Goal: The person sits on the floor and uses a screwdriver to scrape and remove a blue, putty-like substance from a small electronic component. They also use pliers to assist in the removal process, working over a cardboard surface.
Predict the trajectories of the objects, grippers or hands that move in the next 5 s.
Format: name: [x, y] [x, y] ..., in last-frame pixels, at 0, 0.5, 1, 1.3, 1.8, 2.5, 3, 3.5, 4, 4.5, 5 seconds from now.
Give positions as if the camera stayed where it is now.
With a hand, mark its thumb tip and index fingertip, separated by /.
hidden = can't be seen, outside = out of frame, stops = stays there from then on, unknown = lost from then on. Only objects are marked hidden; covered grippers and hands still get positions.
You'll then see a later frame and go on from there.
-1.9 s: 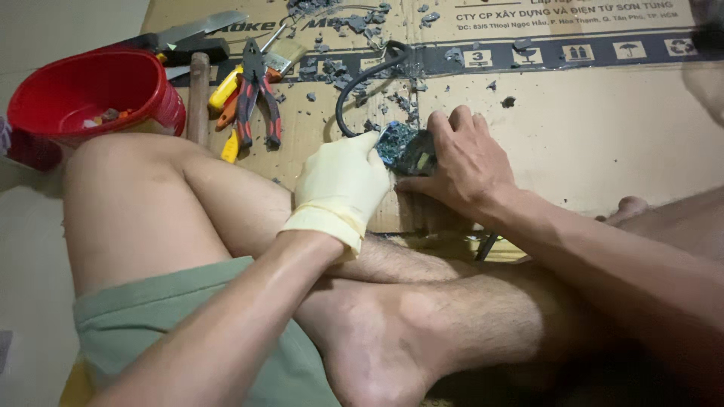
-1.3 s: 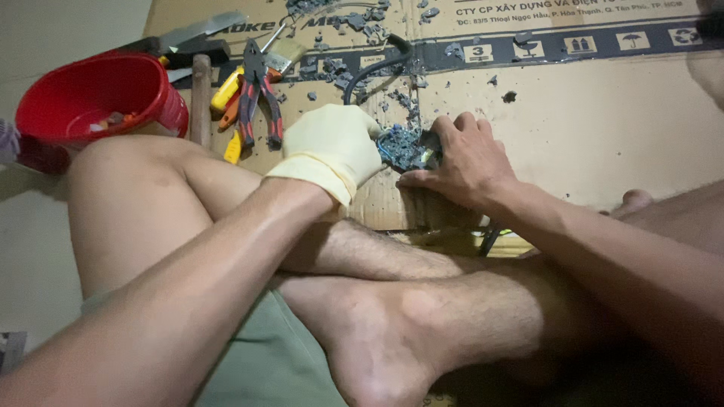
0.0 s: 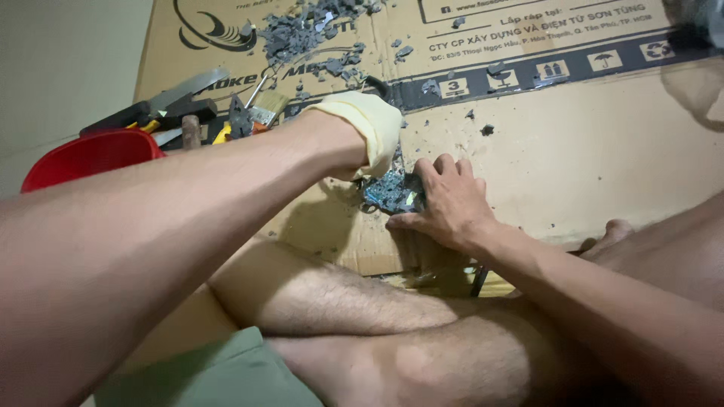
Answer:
left hand: [374, 173]/[368, 159] [358, 195]/[365, 197] [357, 188]/[371, 182] [356, 191]/[370, 188] [356, 188]/[358, 184] [368, 165]/[361, 170] [349, 171]/[337, 173] [360, 172]/[340, 169] [366, 183]/[342, 174] [342, 165]/[336, 181] [363, 189]/[341, 172]

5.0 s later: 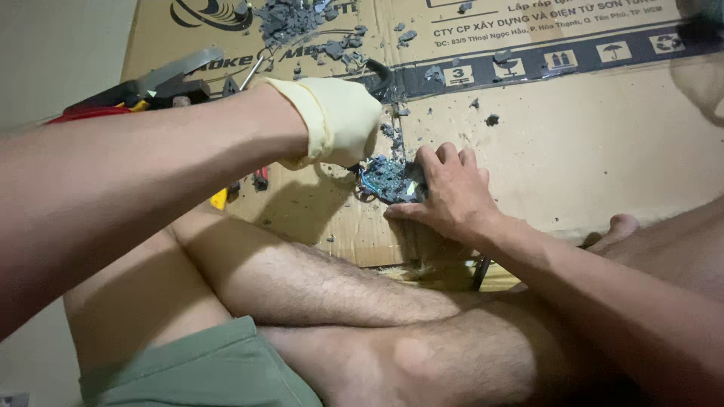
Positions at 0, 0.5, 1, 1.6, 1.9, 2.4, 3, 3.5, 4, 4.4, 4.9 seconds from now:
small circuit board with black cable: [393, 181] [413, 190] [401, 179] [400, 179] [400, 177] [398, 172] stops
left hand: [363, 176]/[340, 158] [400, 172]/[398, 176] [378, 169]/[372, 173] [365, 186]/[378, 182] [369, 186]/[377, 189] [423, 208]/[442, 218] [380, 166]/[389, 163] [399, 182]/[406, 195] [352, 198]/[358, 200] [352, 178]/[355, 186] [358, 184]/[362, 189]

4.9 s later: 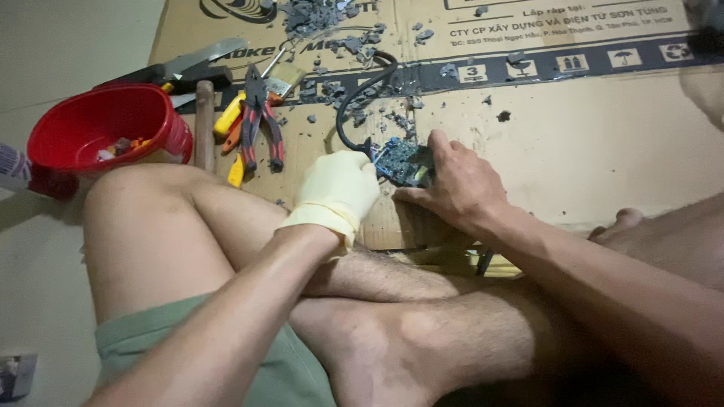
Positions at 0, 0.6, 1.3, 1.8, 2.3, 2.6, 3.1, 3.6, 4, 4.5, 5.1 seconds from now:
screwdriver with clear handle: [378, 158] [394, 171] [393, 164] [394, 167] [395, 167] [388, 166] [393, 167] [384, 159] [391, 169] [388, 172] [385, 175]
left hand: [370, 171]/[374, 178] [387, 186]/[386, 191] [383, 182]/[388, 187] [389, 180]/[392, 187] [388, 179]/[389, 188] [383, 182]/[384, 189] [388, 181]/[387, 188] [381, 176]/[385, 179] [388, 185]/[391, 190] [370, 177]/[374, 185] [378, 186]/[387, 185]

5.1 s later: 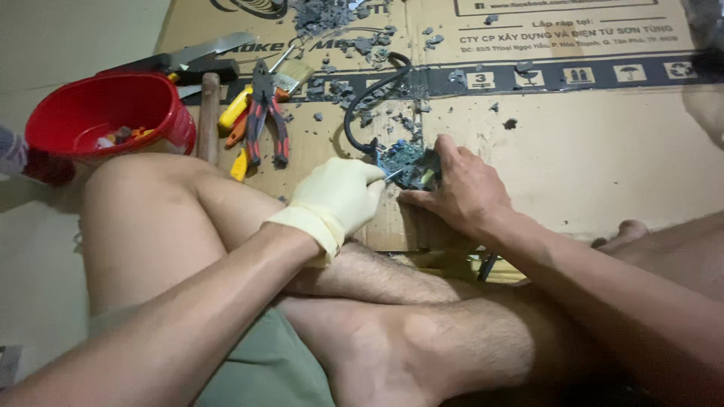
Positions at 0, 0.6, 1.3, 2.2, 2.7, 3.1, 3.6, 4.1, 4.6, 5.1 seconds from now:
left hand: [382, 186]/[391, 186] [382, 188]/[387, 188] [387, 189]/[386, 196] [391, 187]/[393, 189] [385, 186]/[388, 190] [370, 182]/[374, 189] [383, 188]/[384, 195] [381, 181]/[381, 190] [379, 183]/[385, 191] [375, 182]/[376, 189]

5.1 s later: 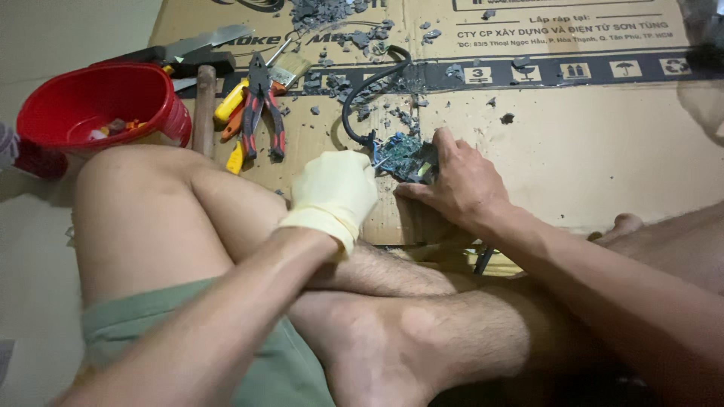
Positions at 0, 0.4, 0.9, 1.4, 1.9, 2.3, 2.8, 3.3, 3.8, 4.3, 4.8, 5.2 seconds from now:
small circuit board with black cable: [407, 158] [407, 156] [415, 152] [411, 153] [429, 122] [426, 120] [400, 144] [396, 151] [402, 164] [398, 160] [403, 160] [408, 168]
screwdriver with clear handle: [377, 165] [376, 167] [375, 169] [379, 173] [369, 168] [371, 181] [350, 189] hidden hidden hidden hidden hidden
left hand: [372, 176]/[373, 183] [373, 176]/[372, 186] [364, 178]/[373, 190] [368, 181]/[375, 193] [361, 179]/[368, 185] [365, 188]/[371, 188] [390, 134]/[365, 147] [367, 128]/[364, 147] [396, 170]/[383, 169] [400, 174]/[387, 169] [401, 157]/[386, 161] [369, 164]/[374, 166]
right hand: [401, 192]/[436, 159] [400, 189]/[439, 155] [404, 184]/[446, 155] [406, 186]/[442, 149] [416, 136]/[449, 142] [410, 128]/[436, 151] [403, 179]/[429, 134] [390, 169]/[418, 152] [403, 133]/[410, 160] [406, 143]/[416, 165] [408, 139]/[406, 149] [409, 201]/[430, 165]

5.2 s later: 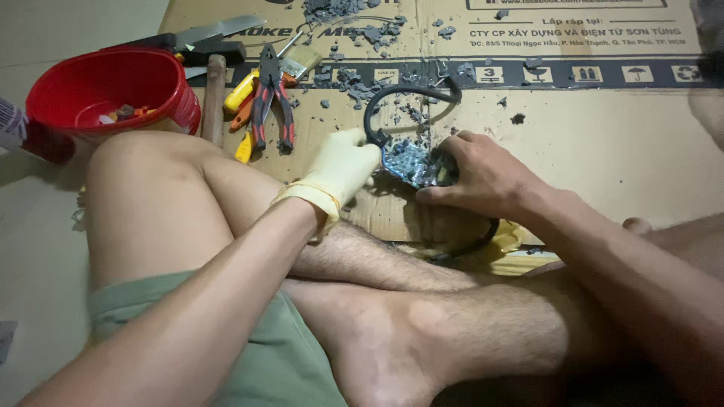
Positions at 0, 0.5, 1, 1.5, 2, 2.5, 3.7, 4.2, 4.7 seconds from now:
small circuit board with black cable: [419, 165] [438, 153] [427, 154] [432, 155] [429, 153] [428, 151] [424, 148] [424, 148] [427, 143]
screwdriver with clear handle: hidden [353, 158] [353, 151] [334, 195] [334, 195] [334, 195] hidden hidden hidden
red and black pliers: [270, 97] [270, 97] [270, 97] [276, 83] [286, 89] [358, 119] [388, 161] stops
left hand: [379, 160]/[384, 162] [337, 174]/[333, 172] [339, 158]/[335, 159] [303, 103]/[273, 98] [296, 105]/[271, 109] [352, 156]/[348, 170] [374, 184]/[358, 155] [401, 186]/[399, 191] [396, 172]/[407, 172]
right hand: [418, 198]/[441, 163] [429, 188]/[465, 154] [421, 186]/[457, 155] [419, 191]/[453, 160] [417, 189]/[457, 153] [418, 188]/[455, 153] [414, 188]/[453, 153] [418, 184]/[455, 153] [416, 176]/[450, 146]

